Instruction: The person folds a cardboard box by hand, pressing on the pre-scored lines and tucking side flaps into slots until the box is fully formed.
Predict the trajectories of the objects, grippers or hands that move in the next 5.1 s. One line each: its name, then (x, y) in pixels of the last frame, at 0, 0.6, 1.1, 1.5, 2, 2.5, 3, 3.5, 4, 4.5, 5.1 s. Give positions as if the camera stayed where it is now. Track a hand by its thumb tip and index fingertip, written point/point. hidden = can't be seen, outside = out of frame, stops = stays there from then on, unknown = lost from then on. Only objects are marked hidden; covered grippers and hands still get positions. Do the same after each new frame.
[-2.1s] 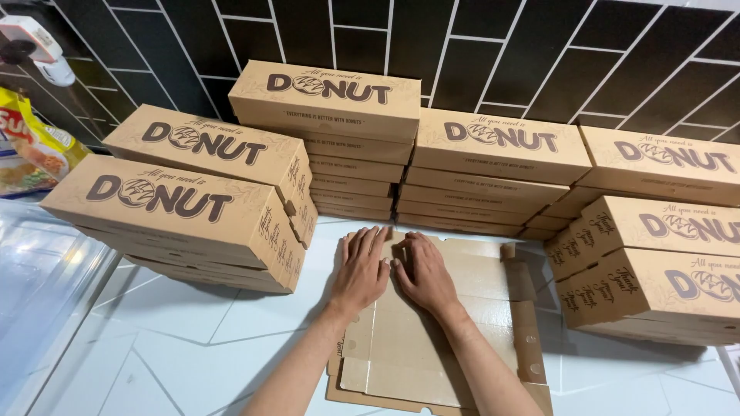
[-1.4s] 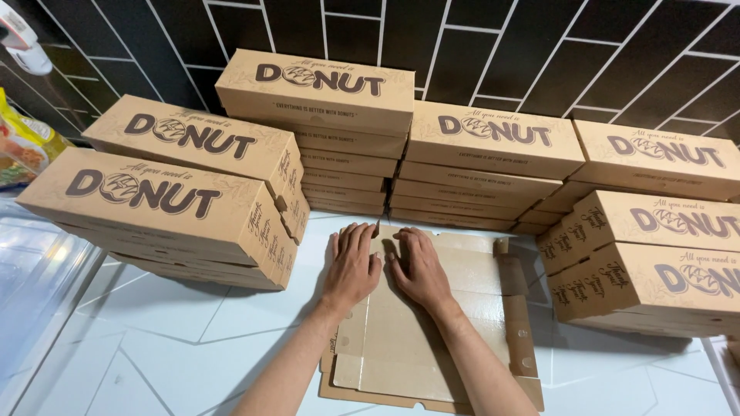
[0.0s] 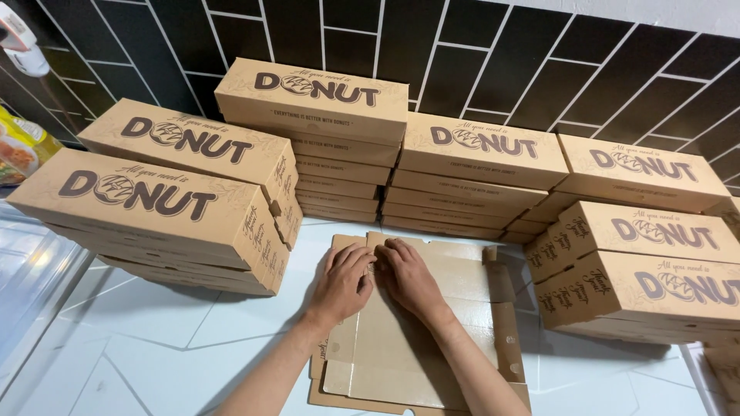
brown cardboard donut box: (419, 315) (418, 314) (419, 312) (416, 314) (418, 312) (420, 313) (418, 312) (418, 312) (421, 299) (425, 277) (428, 280)
left hand: (366, 277)/(375, 260) (364, 277)/(370, 267) (360, 277)/(371, 257) (360, 277)/(370, 261) (361, 278)/(367, 273) (367, 277)/(372, 275) (364, 278)/(372, 276) (370, 271)/(363, 251) (361, 255)/(365, 239) (350, 257)/(343, 249) (377, 289)/(373, 272)
right hand: (381, 267)/(377, 247) (384, 290)/(379, 270) (379, 295)/(376, 287) (381, 297)/(378, 290) (384, 292)/(374, 270) (382, 291)/(376, 274) (384, 293)/(382, 288) (394, 295)/(390, 266) (393, 304)/(401, 264) (386, 298)/(387, 267) (382, 300)/(386, 267)

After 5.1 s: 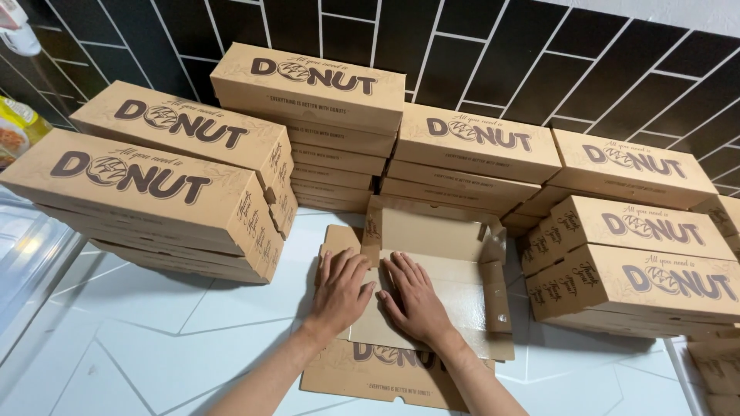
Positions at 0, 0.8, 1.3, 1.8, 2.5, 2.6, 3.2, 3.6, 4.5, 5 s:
brown cardboard donut box: (425, 275) (421, 278) (420, 276) (422, 278) (421, 278) (419, 281) (416, 266) (417, 258) (426, 261) (426, 260)
left hand: (374, 283)/(370, 266) (366, 278)/(365, 273) (363, 277)/(368, 258) (363, 278)/(366, 273) (354, 252)/(346, 253) (350, 252)/(348, 251) (356, 230)/(355, 219) (348, 251)/(340, 242) (373, 293)/(366, 279) (377, 292)/(365, 285)
right hand: (379, 295)/(383, 262) (380, 299)/(369, 266) (381, 302)/(372, 275) (388, 295)/(385, 277) (382, 296)/(387, 279) (383, 298)/(387, 281) (384, 290)/(386, 261) (388, 294)/(385, 259) (380, 298)/(371, 261) (385, 289)/(375, 267)

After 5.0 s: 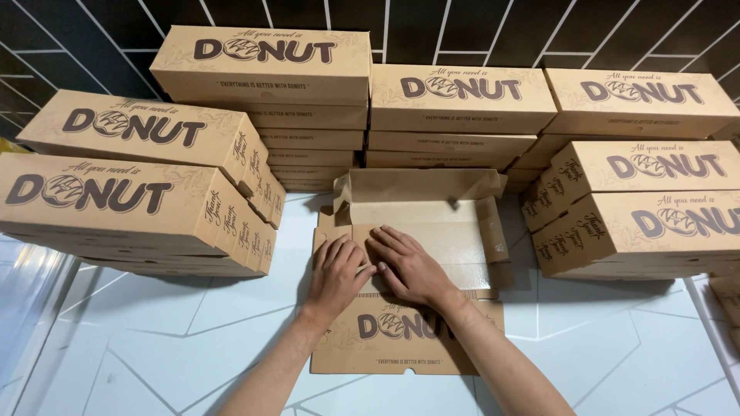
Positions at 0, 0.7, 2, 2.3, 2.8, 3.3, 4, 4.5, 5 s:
brown cardboard donut box: (421, 229) (419, 229) (418, 228) (418, 228) (417, 231) (414, 234) (408, 214) (405, 226) (407, 229)
left hand: (374, 268)/(361, 262) (373, 276)/(362, 253) (373, 272)/(357, 268) (366, 276)/(361, 244) (375, 258)/(349, 237) (348, 220)/(339, 215) (331, 220)/(326, 204) (363, 275)/(349, 264) (349, 274)/(356, 269)
right hand: (380, 265)/(367, 243) (380, 266)/(378, 268) (375, 267)/(366, 252) (377, 267)/(379, 269) (392, 280)/(390, 251) (385, 287)/(386, 262) (383, 260)/(379, 235) (382, 262)/(381, 238) (371, 289)/(359, 272)

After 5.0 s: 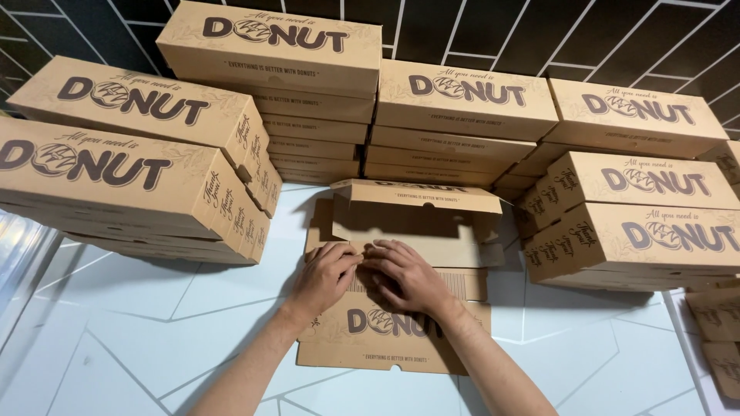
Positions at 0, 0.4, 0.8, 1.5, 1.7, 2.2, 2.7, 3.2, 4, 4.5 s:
brown cardboard donut box: (413, 225) (414, 225) (414, 228) (413, 226) (413, 228) (414, 227) (414, 228) (411, 229) (406, 224) (364, 231)
left hand: (352, 266)/(359, 262) (352, 266)/(355, 260) (354, 267)/(354, 266) (352, 267)/(355, 262) (352, 267)/(354, 262) (352, 267)/(353, 263) (352, 267)/(355, 259) (362, 269)/(359, 237) (365, 264)/(371, 254) (461, 211)/(449, 215)
right hand: (375, 282)/(363, 265) (371, 283)/(363, 256) (371, 284)/(364, 261) (372, 288)/(361, 260) (368, 290)/(364, 277) (371, 283)/(364, 263) (368, 294)/(362, 282) (390, 279)/(388, 280) (489, 215)/(492, 199) (468, 216)/(464, 205)

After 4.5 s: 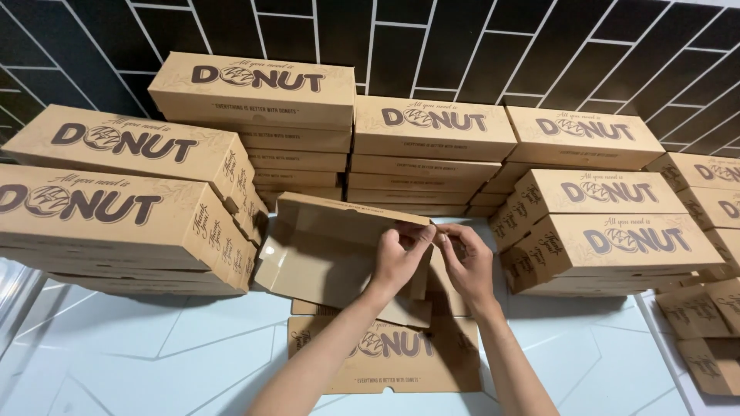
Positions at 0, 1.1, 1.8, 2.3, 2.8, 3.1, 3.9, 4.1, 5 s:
brown cardboard donut box: (347, 254) (370, 257) (370, 256) (364, 256) (361, 264) (363, 266) (365, 268) stops
left hand: (436, 229)/(427, 235) (430, 246)/(433, 246) (438, 245)/(433, 245) (443, 246)/(434, 245) (444, 249)/(437, 248) (444, 250)/(436, 248) (447, 248)/(438, 250) (442, 247)/(436, 247) (443, 248)/(437, 236)
right hand: (443, 234)/(439, 224) (447, 240)/(445, 234) (447, 238)/(446, 232) (446, 237)/(444, 231) (445, 242)/(441, 237) stops

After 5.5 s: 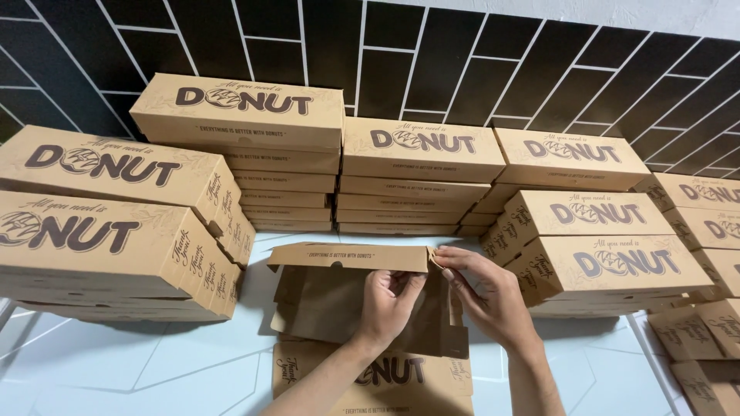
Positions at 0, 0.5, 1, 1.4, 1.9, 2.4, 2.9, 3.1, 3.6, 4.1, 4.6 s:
brown cardboard donut box: (365, 297) (365, 300) (366, 300) (361, 300) (358, 307) (354, 315) (362, 316) (364, 309) (368, 295) (364, 281) (360, 268)
left hand: (426, 272)/(430, 270) (429, 272)/(429, 259) (428, 272)/(427, 262) (431, 271)/(431, 264) (434, 275)/(432, 283) (427, 269)/(432, 274) (434, 277)/(437, 277) (433, 280)/(426, 298) (415, 265)/(414, 268) (434, 269)/(417, 258) (431, 264)/(422, 256)
right hand: (447, 275)/(434, 261) (442, 275)/(433, 267) (441, 275)/(431, 266) (441, 275)/(436, 270) (435, 292)/(438, 251) (433, 291)/(430, 245) (430, 289)/(437, 238) (435, 286)/(442, 236) (435, 282)/(434, 241) (427, 299)/(431, 237) (429, 305)/(435, 233)

